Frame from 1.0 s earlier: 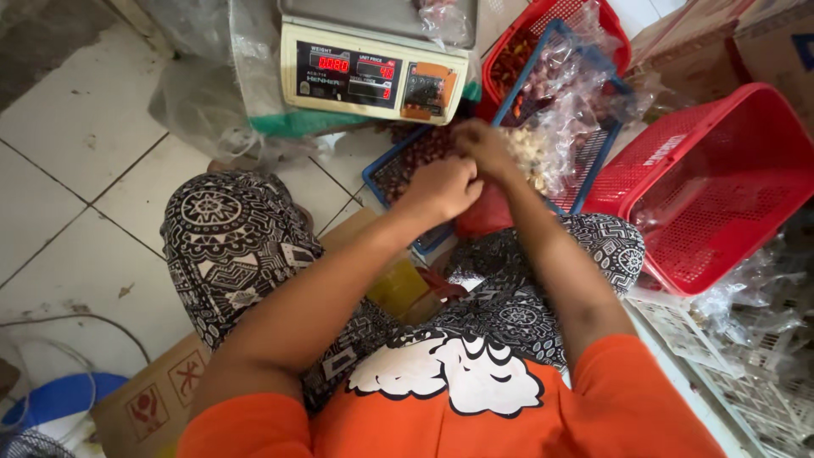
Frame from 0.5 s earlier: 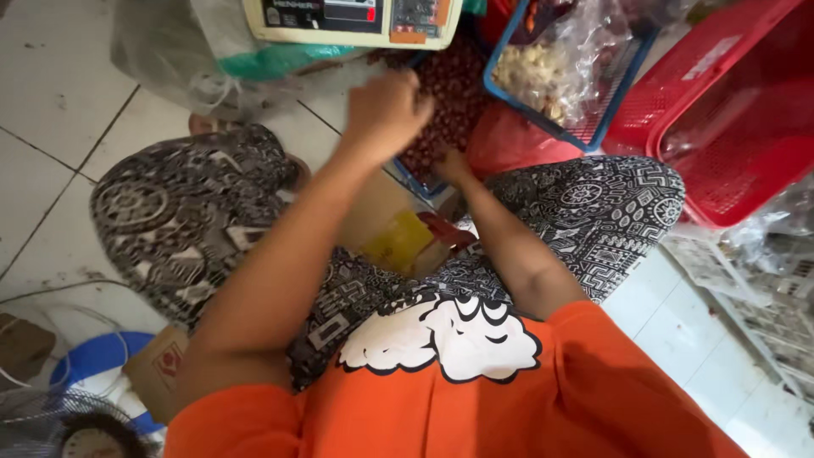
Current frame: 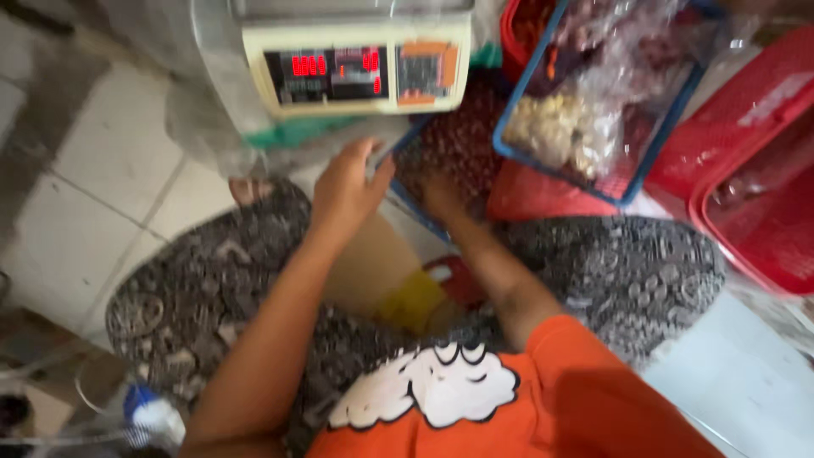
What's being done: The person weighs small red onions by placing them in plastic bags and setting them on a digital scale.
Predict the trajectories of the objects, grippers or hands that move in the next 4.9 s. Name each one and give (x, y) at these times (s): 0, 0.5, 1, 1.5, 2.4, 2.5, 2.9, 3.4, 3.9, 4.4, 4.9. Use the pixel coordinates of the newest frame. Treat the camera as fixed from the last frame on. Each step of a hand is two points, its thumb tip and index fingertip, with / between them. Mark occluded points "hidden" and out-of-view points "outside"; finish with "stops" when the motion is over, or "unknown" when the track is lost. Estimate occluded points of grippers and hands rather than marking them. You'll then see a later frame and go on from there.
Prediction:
small clear plastic bag of red onions: outside outside outside outside outside outside outside outside (334, 2) outside outside
handful of small red onions: hidden hidden hidden hidden (441, 157) (443, 161) (379, 132) hidden hidden hidden (434, 133)
left hand: (392, 160)/(379, 140) (390, 149)/(381, 135) (390, 151)/(379, 139) (394, 160)/(385, 148) (422, 145)/(422, 133) (413, 116)/(412, 107) (351, 28)/(333, 34) (340, 31)/(336, 0) (334, 8)/(339, 18) (329, 8)/outside (426, 116)/(415, 99)
right hand: (425, 192)/(417, 172) (429, 158)/(437, 148) (438, 142)/(435, 141) (428, 155)/(429, 145) (438, 149)/(428, 148) (448, 138)/(435, 138) (379, 114)/(365, 84) (363, 11)/(359, 4) outside (454, 150)/(445, 115) (448, 125)/(431, 131)

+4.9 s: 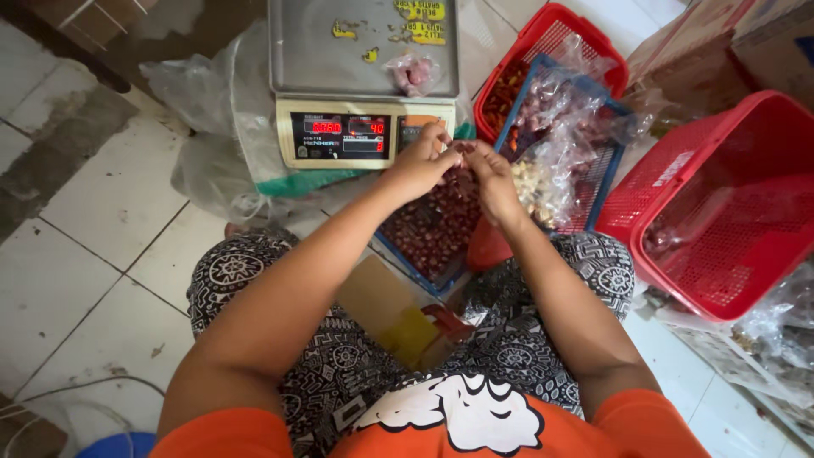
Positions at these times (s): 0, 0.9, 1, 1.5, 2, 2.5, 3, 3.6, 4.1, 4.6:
small clear plastic bag of red onions: (413, 73) (413, 73) (413, 73) (413, 73) (413, 70) (407, 61) (394, 57) (405, 85) stops
handful of small red onions: (459, 154) (465, 154) (466, 161) (445, 154) (463, 119) hidden hidden hidden hidden hidden
left hand: (456, 140)/(446, 132) (465, 150)/(459, 148) (464, 148)/(457, 150) (452, 139)/(444, 136) (429, 101)/(417, 97) (396, 70)/(396, 71) (400, 66)/(368, 64) (384, 80)/(367, 83) (368, 89)/(369, 93) (358, 85)/(357, 92)
right hand: (470, 148)/(457, 153) (484, 157)/(475, 137) (472, 158)/(468, 143) (452, 174)/(458, 136) (453, 124)/(453, 104) (397, 80)/(400, 59) (452, 98)/(450, 81) (462, 142)/(461, 127) (423, 230)/(429, 219) (409, 213)/(410, 206)

